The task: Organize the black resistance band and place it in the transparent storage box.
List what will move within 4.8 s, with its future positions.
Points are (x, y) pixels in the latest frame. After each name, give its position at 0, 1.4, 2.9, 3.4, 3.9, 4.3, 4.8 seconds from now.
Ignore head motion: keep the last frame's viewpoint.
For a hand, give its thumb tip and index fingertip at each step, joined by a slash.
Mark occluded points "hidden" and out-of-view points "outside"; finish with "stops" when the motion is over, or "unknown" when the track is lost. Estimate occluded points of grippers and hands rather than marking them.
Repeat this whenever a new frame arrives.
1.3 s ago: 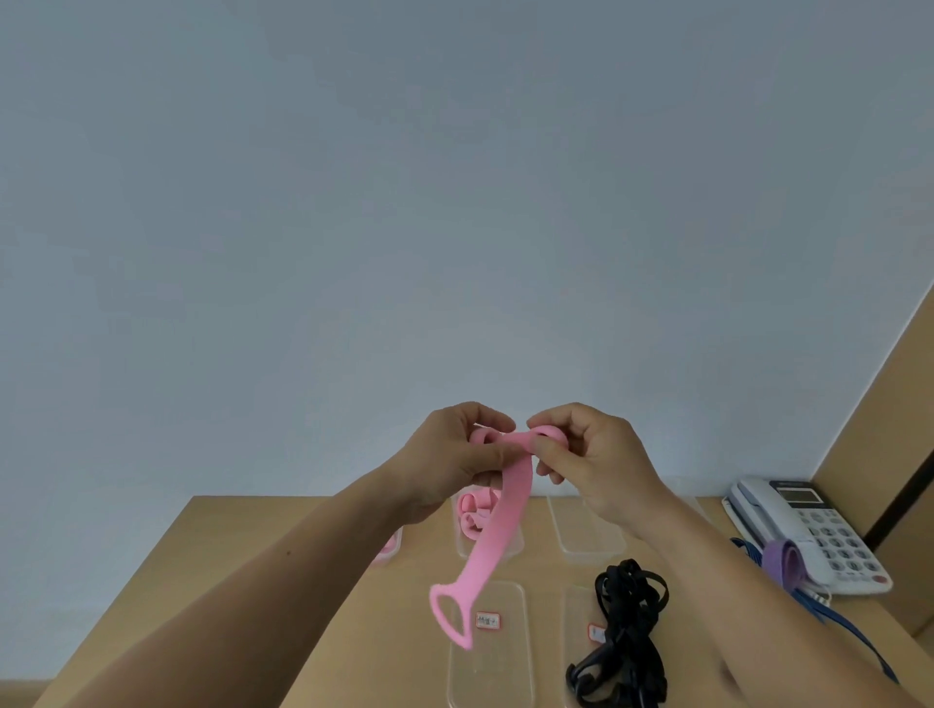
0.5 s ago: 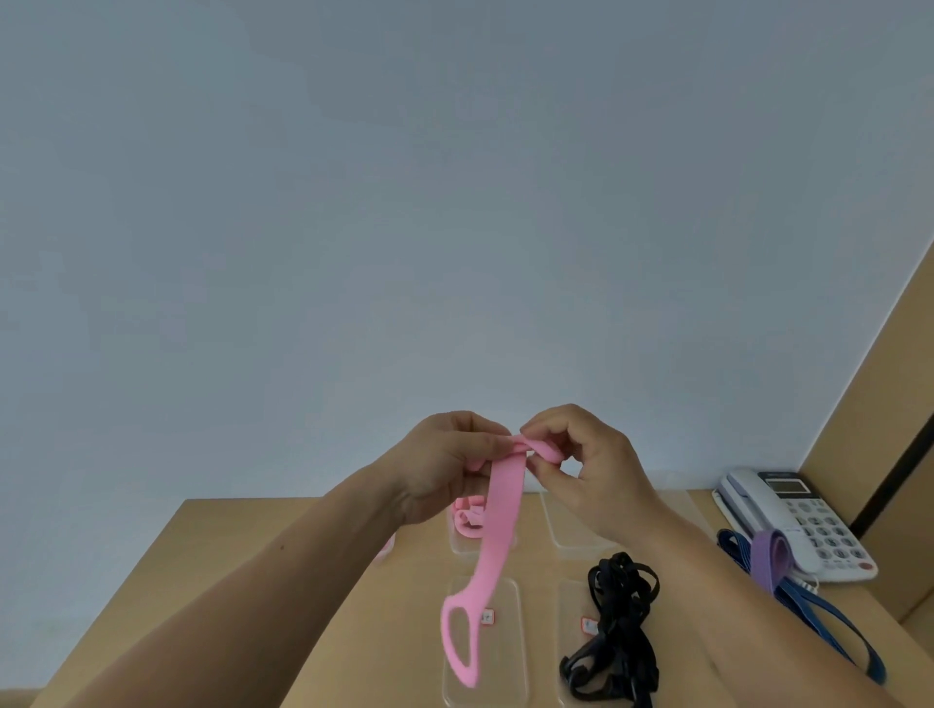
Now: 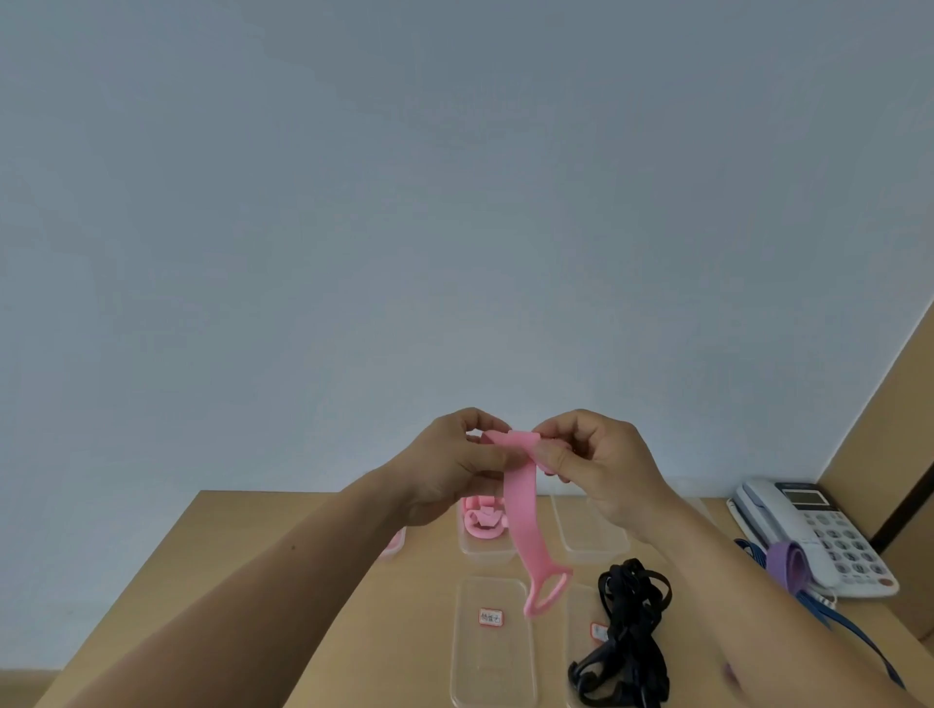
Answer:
pink resistance band with loop handles: (521, 489) (527, 485) (516, 482) (524, 499) (526, 486) (532, 461) (526, 475)
left hand: (518, 464)/(510, 443) (530, 470)/(522, 459) (518, 477)/(512, 435) (532, 458)/(519, 452) (532, 469)/(522, 425) (528, 455)/(519, 462) (523, 464)/(523, 438)

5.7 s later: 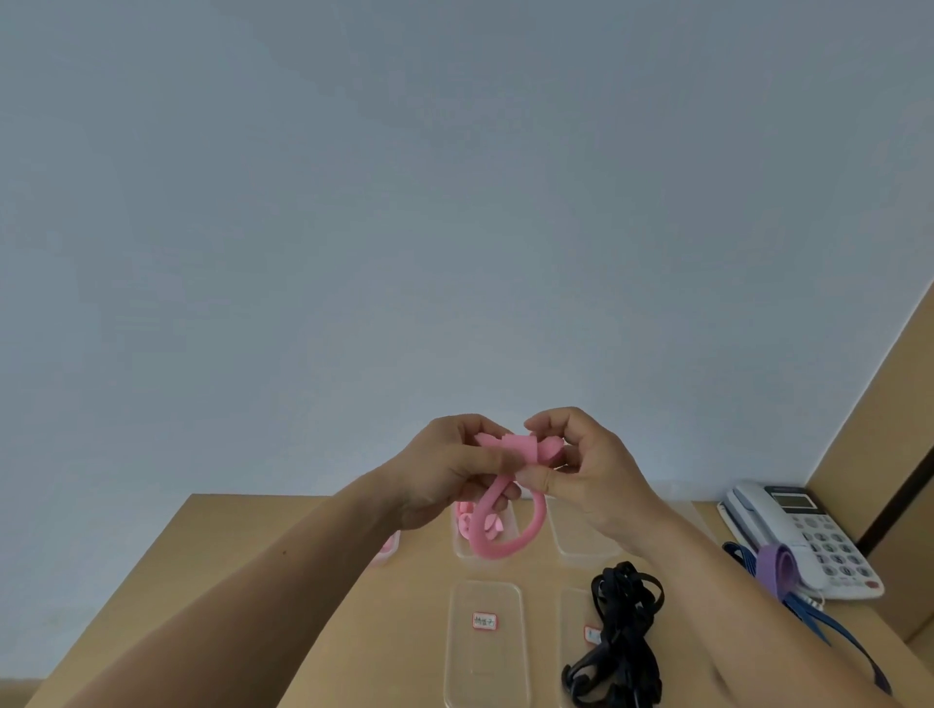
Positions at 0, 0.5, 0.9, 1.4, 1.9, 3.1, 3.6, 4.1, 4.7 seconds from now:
pink resistance band with loop handles: (517, 460) (526, 474) (519, 476) (515, 472) (518, 457) (505, 448) (460, 455) (457, 482) (487, 493)
left hand: (519, 464)/(513, 454) (517, 489)/(518, 453) (513, 462)/(514, 471) (507, 473)/(516, 446) (502, 465)/(510, 452) (499, 434)/(513, 427) (446, 438)/(463, 434) (453, 480)/(454, 466) (490, 482)/(475, 486)
right hand: (516, 474)/(526, 432) (525, 449)/(528, 467) (510, 481)/(519, 441) (515, 438)/(512, 464) (510, 469)/(515, 432) (511, 440)/(511, 423) (488, 447)/(475, 441) (447, 498)/(441, 458) (484, 502)/(480, 485)

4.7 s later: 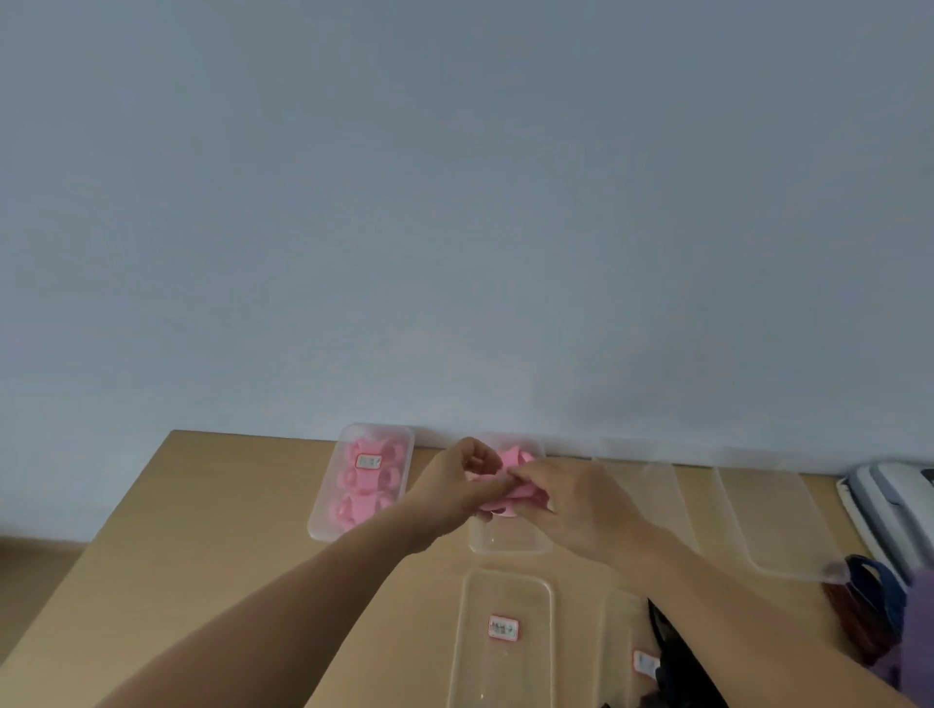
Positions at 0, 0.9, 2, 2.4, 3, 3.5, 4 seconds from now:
pink resistance band with loop handles: (514, 485) (497, 525) (500, 523) (502, 518) (509, 513) stops
transparent box lid with label: (504, 650) (504, 650) (504, 650) (504, 650) (504, 650) (500, 655) (508, 621)
left hand: (518, 478)/(498, 471) (488, 537)/(494, 499) (485, 525)/(493, 498) (488, 503)/(499, 478) (467, 573)/(488, 536) (452, 669)/(451, 617) (448, 613)/(453, 615)
right hand: (507, 503)/(504, 474) (502, 540)/(518, 526) (512, 524)/(516, 513) (514, 515)/(518, 503) (520, 618)/(548, 599) (497, 690)/(557, 652) (528, 634)/(536, 608)

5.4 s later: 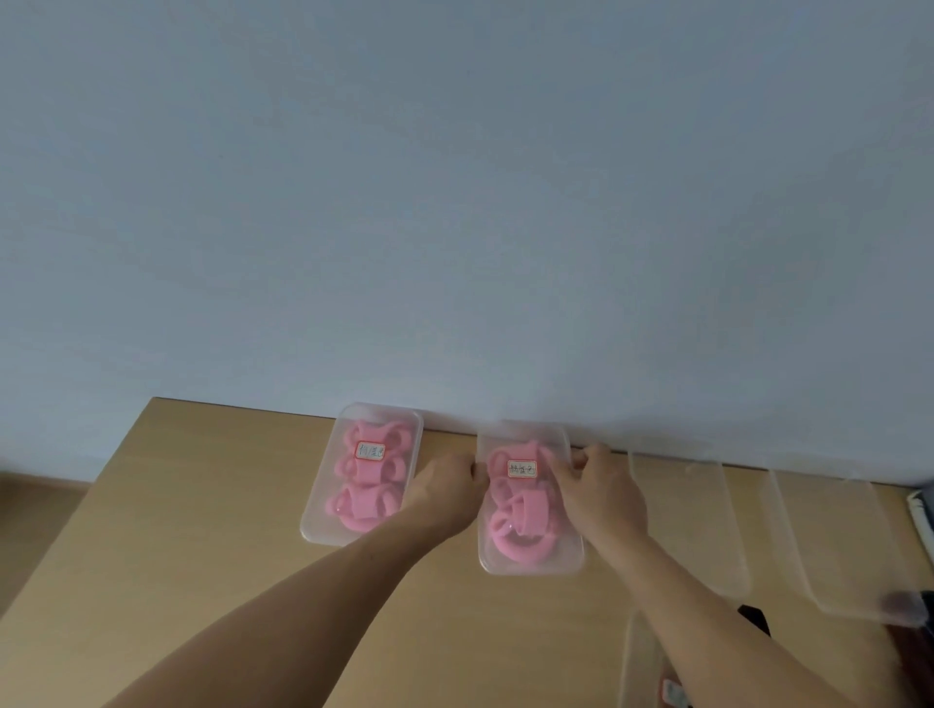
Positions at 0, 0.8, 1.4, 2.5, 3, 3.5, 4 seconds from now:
black resistance band with hooks: (753, 620) (753, 620) (753, 620) (753, 620) (753, 620) (684, 677) (680, 669)
left hand: (475, 466)/(467, 490) (564, 510)/(550, 442) (562, 502)/(549, 439) (543, 497)/(531, 442) (570, 503)/(572, 455) (696, 667)/(703, 624) outside
right hand: (550, 443)/(573, 465) (558, 453)/(573, 484) (560, 461)/(569, 494) (564, 542)/(555, 564) (642, 573)/(645, 562) outside/(742, 638) outside/(754, 648)

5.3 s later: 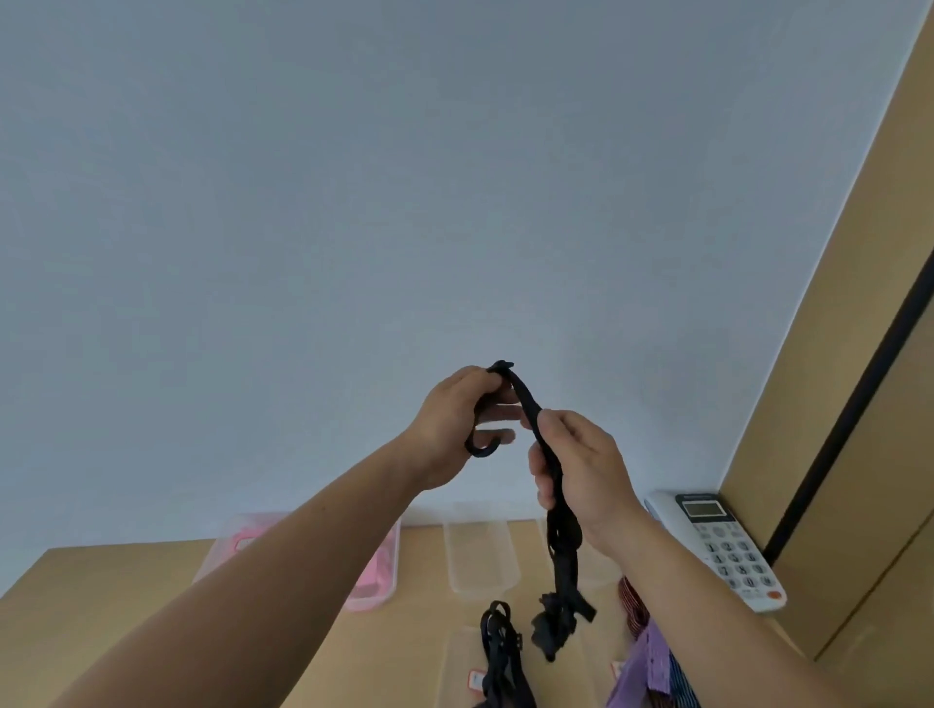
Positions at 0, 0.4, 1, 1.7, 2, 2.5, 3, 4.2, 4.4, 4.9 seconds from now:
black resistance band with hooks: (555, 489) (517, 431) (516, 462) (525, 461) (522, 436) (526, 484) (508, 458) (508, 448) (502, 438) (488, 442)
left hand: (499, 382)/(514, 390) (509, 418)/(516, 390) (478, 429)/(497, 396) (481, 452)/(474, 470) (475, 415)/(494, 442) (479, 486)/(458, 508) (457, 424)/(463, 449) (468, 421)/(499, 456) (457, 413)/(491, 442) (435, 407)/(472, 439)
right hand: (539, 415)/(523, 436) (507, 440)/(517, 477) (488, 450)/(507, 484) (480, 454)/(494, 428) (508, 428)/(498, 450) (506, 463)/(499, 457) (491, 438)/(491, 446) (493, 434)/(485, 416) (487, 438)/(478, 420) (475, 426)/(451, 440)

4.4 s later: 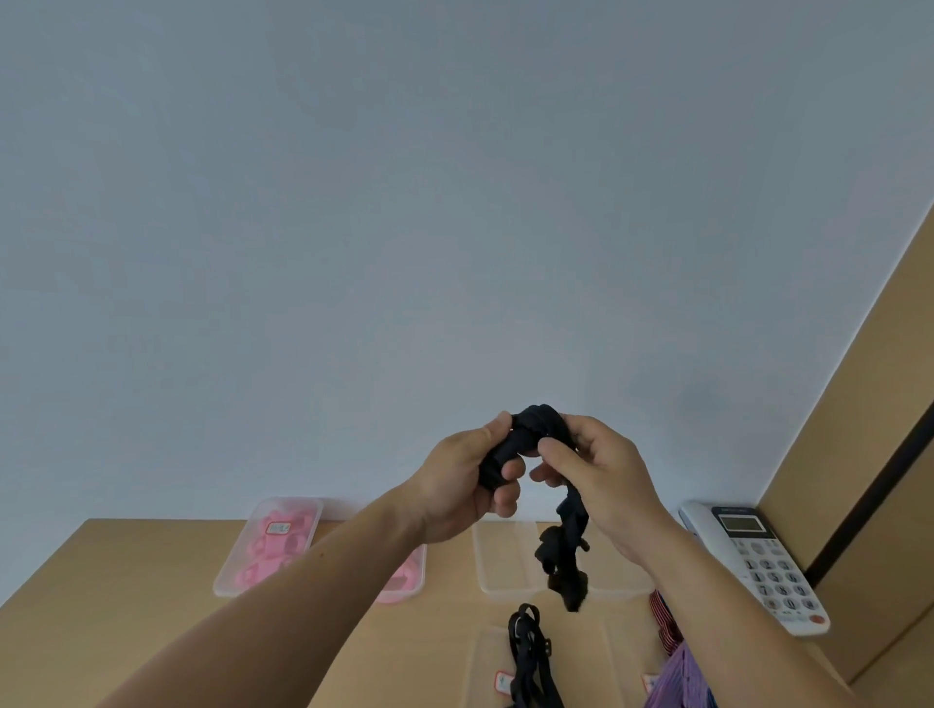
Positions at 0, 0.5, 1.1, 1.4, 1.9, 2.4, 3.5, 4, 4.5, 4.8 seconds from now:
black resistance band with hooks: (540, 438) (525, 442) (523, 454) (531, 515) (538, 453) (540, 457) (524, 469) (515, 449) (503, 438) (499, 435)
left hand: (508, 414)/(543, 445) (486, 406)/(525, 441) (490, 447)/(510, 456) (492, 487)/(547, 438) (519, 476)/(522, 483) (520, 476)/(505, 423) (519, 435)/(538, 465) (502, 442)/(508, 429) (476, 428)/(492, 435) (468, 418)/(494, 425)
right hand: (541, 442)/(531, 422) (528, 428)/(503, 442) (526, 432)/(527, 452) (510, 466)/(513, 488) (538, 425)/(523, 449) (526, 425)/(513, 446) (535, 427)/(514, 440) (503, 472)/(501, 456) (541, 426)/(517, 458) (531, 431)/(513, 457)

